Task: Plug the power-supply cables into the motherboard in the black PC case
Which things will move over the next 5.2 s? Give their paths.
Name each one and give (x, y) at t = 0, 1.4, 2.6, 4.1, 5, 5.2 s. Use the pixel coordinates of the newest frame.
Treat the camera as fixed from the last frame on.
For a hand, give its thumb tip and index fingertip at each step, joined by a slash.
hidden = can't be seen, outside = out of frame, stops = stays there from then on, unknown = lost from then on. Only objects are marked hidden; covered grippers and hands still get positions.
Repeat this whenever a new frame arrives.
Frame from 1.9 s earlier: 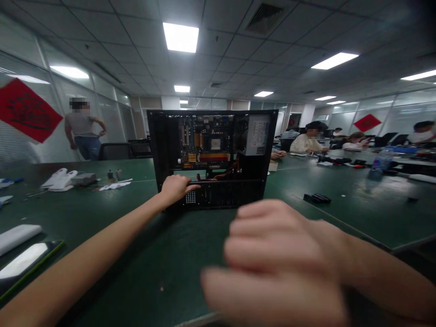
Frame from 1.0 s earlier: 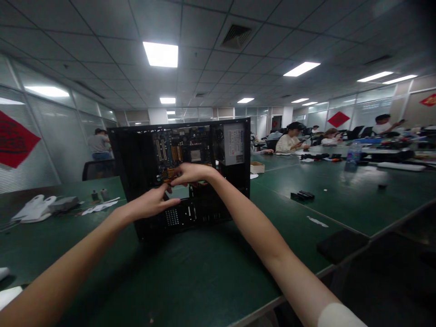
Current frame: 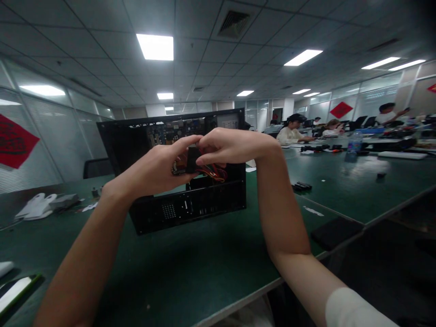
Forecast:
multicolored power cable bundle with black connector: (198, 162) (180, 162) (184, 165) (183, 173) (177, 175) (177, 172)
left hand: (195, 176)/(200, 140) (184, 171)/(191, 146) (189, 173)/(184, 144) (189, 180)/(188, 156) (188, 180)/(192, 149) (185, 176)/(181, 159)
right hand: (195, 166)/(208, 164) (180, 163)/(190, 164) (186, 172)/(189, 169) (189, 180)/(193, 175) (188, 183)/(188, 178) (185, 179)/(186, 175)

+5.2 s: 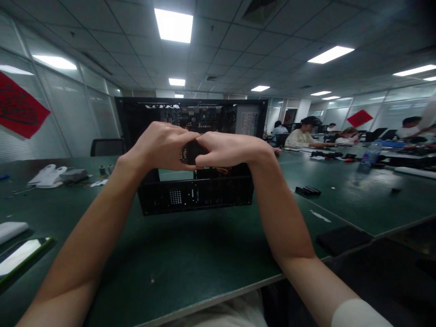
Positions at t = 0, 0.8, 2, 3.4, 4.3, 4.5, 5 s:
multicolored power cable bundle with black connector: (196, 154) (191, 149) (205, 152) (203, 168) (202, 167) stops
left hand: (197, 162)/(194, 144) (193, 160)/(183, 147) (198, 149)/(197, 143) (198, 163)/(198, 162) (197, 164)/(197, 165) stops
right hand: (198, 164)/(199, 161) (194, 139)/(180, 122) (198, 143)/(195, 143) (209, 169)/(211, 166) (208, 169)/(211, 166) (208, 168)/(209, 165) (204, 164)/(202, 164)

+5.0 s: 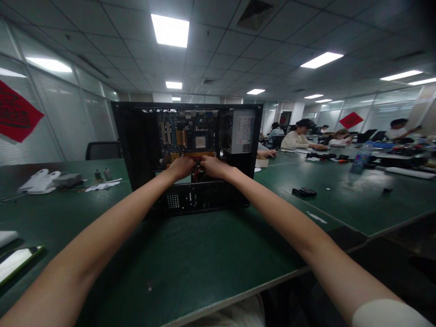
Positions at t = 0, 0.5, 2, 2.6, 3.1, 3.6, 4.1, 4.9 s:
left hand: (194, 168)/(195, 170) (194, 167)/(194, 169) (195, 166)/(196, 168) (195, 168)/(196, 168) (195, 168)/(196, 168) (195, 167)/(196, 168) (194, 167)/(196, 168) (192, 169)/(189, 178)
right hand: (202, 167)/(200, 168) (204, 167)/(202, 164) (204, 166)/(201, 163) (209, 166)/(206, 168) (210, 167)/(207, 169) (210, 167)/(206, 167) (210, 166)/(206, 166) (222, 177)/(228, 180)

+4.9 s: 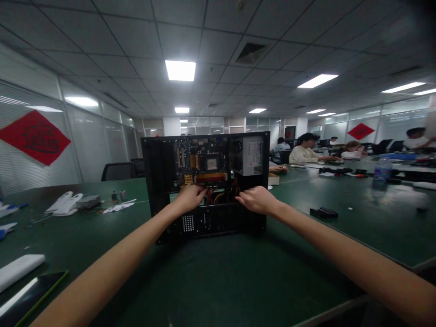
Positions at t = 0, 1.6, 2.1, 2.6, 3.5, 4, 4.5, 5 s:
black PC case: (208, 185) (177, 185) (178, 184) (174, 191) (193, 183) stops
multicolored power cable bundle with black connector: (213, 194) hidden hidden (170, 200) (189, 189) (190, 189) stops
right hand: (236, 198)/(243, 201) (143, 235)/(146, 230) (146, 243)/(152, 236) (190, 245)/(197, 221) (232, 197)/(234, 196) (230, 200)/(237, 199) (228, 199)/(236, 197) (225, 198)/(232, 197)

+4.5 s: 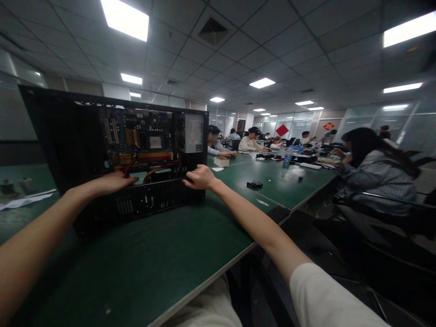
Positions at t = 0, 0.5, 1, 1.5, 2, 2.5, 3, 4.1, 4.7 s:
multicolored power cable bundle with black connector: (139, 172) (140, 171) (154, 149) (164, 143) (162, 157) (159, 156) (155, 161) (159, 173) (159, 174)
right hand: (182, 181)/(189, 179) (178, 180)/(186, 179) (150, 134)/(152, 134) (164, 128)/(162, 122) (159, 146)/(158, 140) (155, 144)/(152, 140) (161, 155)/(152, 150) (169, 172)/(170, 172) (168, 174)/(169, 174)

